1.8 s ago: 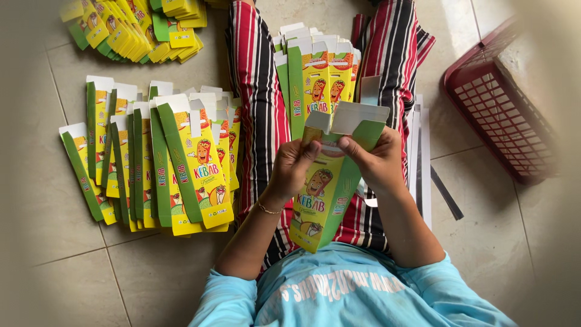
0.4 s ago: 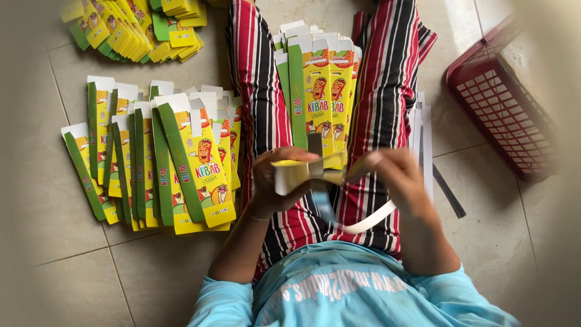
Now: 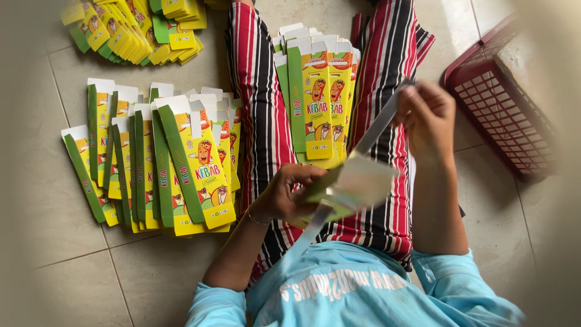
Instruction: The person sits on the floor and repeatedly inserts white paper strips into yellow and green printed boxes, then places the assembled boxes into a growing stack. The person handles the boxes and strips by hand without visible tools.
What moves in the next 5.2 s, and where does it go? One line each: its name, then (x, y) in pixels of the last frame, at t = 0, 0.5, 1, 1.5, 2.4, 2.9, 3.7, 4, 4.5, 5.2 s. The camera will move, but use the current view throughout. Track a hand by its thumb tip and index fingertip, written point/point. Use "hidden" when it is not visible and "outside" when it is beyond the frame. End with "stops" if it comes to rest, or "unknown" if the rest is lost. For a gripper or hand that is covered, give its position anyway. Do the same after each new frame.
yellow and green kebab box: (350, 189) (320, 159) (318, 166) (328, 179) (289, 141) (214, 125) (118, 170) stops
yellow and green kebab box: (310, 98) (310, 98) (310, 98) (310, 98) (310, 98) (310, 98) (309, 97) (312, 116) (286, 137) (302, 108)
white and grey paper strip: (350, 163) (356, 143) (352, 139) (378, 118) hidden hidden hidden hidden hidden hidden
white and grey paper strip: hidden hidden hidden hidden hidden hidden (427, 156) (361, 105) (351, 110) (350, 188)
left hand: (318, 204)/(329, 179) (322, 159)/(319, 132) (322, 164)/(322, 135) (321, 187)/(329, 159) (241, 115)/(251, 104) (198, 129)/(207, 135) (333, 108)/(282, 87) (318, 140)/(289, 106) (302, 169)/(295, 143) (308, 148)/(302, 128)
right hand: (404, 94)/(399, 103) (334, 150)/(334, 146) (355, 135)/(351, 136) (376, 133)/(369, 134) (314, 188)/(319, 169) (344, 169)/(335, 160) (422, 125)/(429, 132) (355, 132)/(365, 113) (331, 131)/(344, 102) (344, 169)/(347, 186)

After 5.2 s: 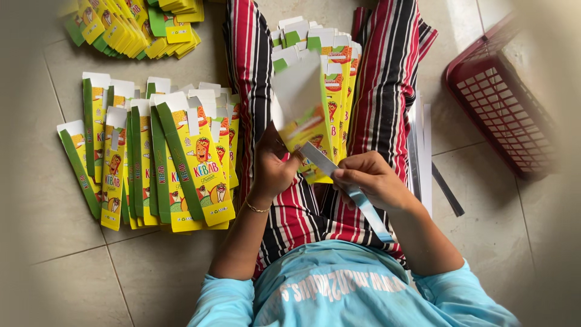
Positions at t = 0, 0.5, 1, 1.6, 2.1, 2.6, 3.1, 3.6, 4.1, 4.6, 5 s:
yellow and green kebab box: (300, 114) (320, 149) (319, 151) (314, 164) (310, 136) (340, 180) (311, 141) (309, 161) (310, 164) (318, 180) (296, 157)
white and grey paper strip: (350, 188) (350, 211) (355, 214) (359, 219) (334, 166) (325, 215) (308, 191) (367, 129) (336, 141) (363, 118) hidden
left hand: (306, 148)/(301, 127) (318, 163)/(300, 137) (312, 166)/(296, 144) (326, 175)/(305, 147) (301, 167)/(300, 140) (314, 185)/(322, 144) (304, 162)/(299, 129) (310, 162)/(308, 131) (314, 164)/(312, 132) (317, 182)/(325, 154) (289, 142)/(290, 130)
right hand: (343, 169)/(346, 187) (336, 174)/(325, 182) (343, 172)/(330, 178) (339, 178)/(329, 189) (340, 151)/(337, 156) (346, 159)/(343, 164) (374, 99)/(383, 87) (351, 140)/(352, 131) (333, 147)/(337, 150) (361, 136)/(356, 141) (353, 131)/(345, 131)

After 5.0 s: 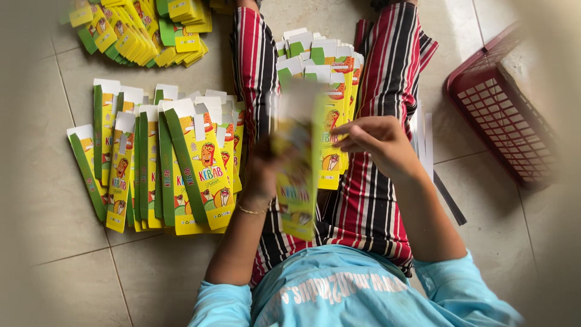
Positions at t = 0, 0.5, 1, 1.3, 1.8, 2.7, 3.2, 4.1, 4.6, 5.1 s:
yellow and green kebab box: (299, 162) (285, 146) (197, 151) (175, 170) stops
yellow and green kebab box: (331, 127) (331, 127) (331, 127) (331, 127) (319, 126) (316, 143) (336, 178) (335, 160) (318, 167) (312, 155)
white and grey paper strip: hidden hidden hidden (418, 146) (423, 148) (407, 168) (391, 185) (357, 223) (318, 227) (304, 190)
left hand: (292, 148)/(293, 136) (237, 120)/(246, 107) (180, 140)/(176, 141) (275, 140)/(220, 120) (335, 133)/(294, 105) (301, 140)/(312, 138) (318, 148)/(327, 150) (330, 177)/(316, 150) (313, 178)/(318, 157) (309, 158)/(308, 132)
right hand: (354, 138)/(346, 138) (318, 193)/(321, 176) (383, 145)/(376, 138) (407, 142)/(415, 142) (422, 141)/(427, 139) (410, 148)/(409, 143) (351, 145)/(350, 136) (349, 173)/(344, 176) (364, 156)/(351, 163) (379, 102)/(392, 80)

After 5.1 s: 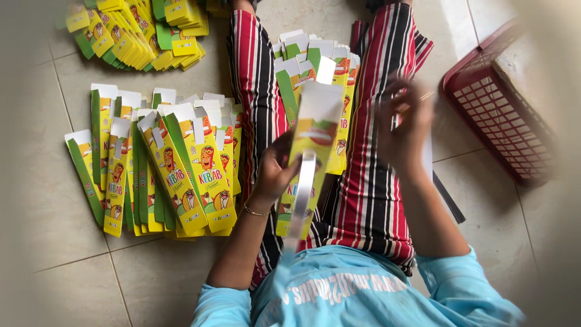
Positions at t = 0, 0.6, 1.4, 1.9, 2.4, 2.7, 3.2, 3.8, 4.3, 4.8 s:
yellow and green kebab box: (310, 156) (311, 169) (308, 168) (307, 170) (308, 170) (307, 170) (308, 173) (317, 181) (260, 140) (287, 149)
white and grey paper strip: (303, 191) (349, 138) (344, 129) (346, 127) (348, 141) (334, 143) (328, 152) (354, 128) hidden hidden
left hand: (308, 159)/(305, 133) (318, 159)/(316, 130) (317, 160)/(317, 134) (318, 165)/(317, 138) (318, 163)/(316, 134) (319, 166)/(316, 136) (321, 170)/(319, 142) (314, 187)/(321, 158) (219, 116)/(231, 105) (242, 122)/(249, 110)
right hand: (376, 103)/(388, 80) (329, 157)/(330, 149) (337, 148)/(331, 141) (338, 143)/(337, 140) (329, 157)/(326, 150) (329, 158)/(326, 150) (329, 150)/(330, 149) (351, 147)/(348, 150) (344, 179)/(332, 178) (313, 190)/(319, 165)

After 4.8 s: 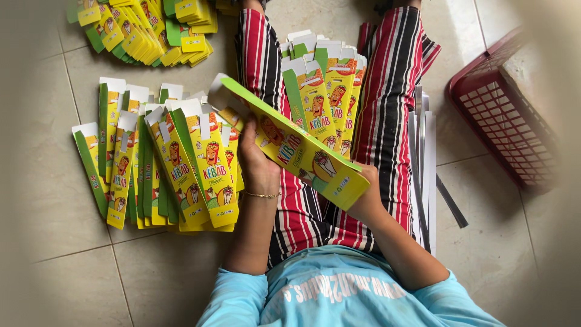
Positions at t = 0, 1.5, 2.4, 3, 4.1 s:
yellow and green kebab box: (292, 147) (188, 164) stops
yellow and green kebab box: (310, 109) (315, 112) (325, 154) (316, 208) (336, 165)
white and grey paper strip: hidden (418, 152) (397, 155) (397, 150) (371, 198)
left hand: (248, 119)/(256, 107) (341, 114)/(289, 101) (310, 146)/(316, 146) (306, 207)/(318, 197) (328, 159)/(311, 129)
right hand: (317, 189)/(323, 163) (417, 140)/(423, 138) (396, 132)/(399, 128) (384, 141)/(390, 129) (341, 150)/(345, 125)

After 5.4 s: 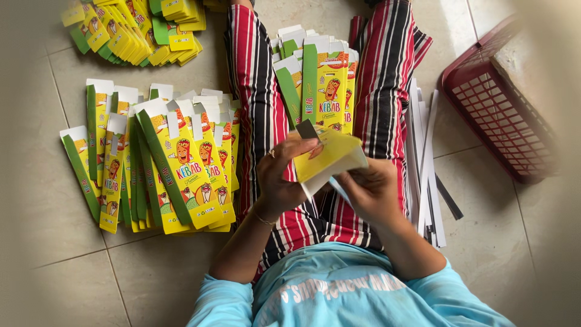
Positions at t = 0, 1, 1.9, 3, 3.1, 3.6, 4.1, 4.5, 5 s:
yellow and green kebab box: (329, 159) (312, 162) (315, 176) (284, 141) (287, 144) (184, 158) stops
yellow and green kebab box: (325, 91) (325, 91) (325, 91) (325, 91) (325, 91) (325, 91) (321, 97) (316, 97) (330, 123)
white and grey paper strip: (338, 186) (348, 140) (387, 92) hidden hidden hidden hidden hidden hidden
white and grey paper strip: (428, 145) (428, 145) (428, 145) (428, 145) (428, 145) (431, 140) (417, 130) (366, 113) (365, 126)
left hand: (327, 176)/(313, 142) (315, 162)/(314, 134) (317, 175)/(321, 153) (236, 117)/(244, 108) (235, 127)/(243, 119) (179, 155)/(129, 148) (341, 107)/(292, 84) (345, 113)/(300, 82) (332, 158)/(319, 125)
right hand: (344, 166)/(336, 164) (334, 149)/(333, 142) (379, 116)/(384, 112) (313, 185)/(313, 166) (317, 184)/(320, 164) (429, 111)/(433, 102) (421, 128)/(421, 125) (369, 113)/(370, 111) (346, 121)/(352, 103)

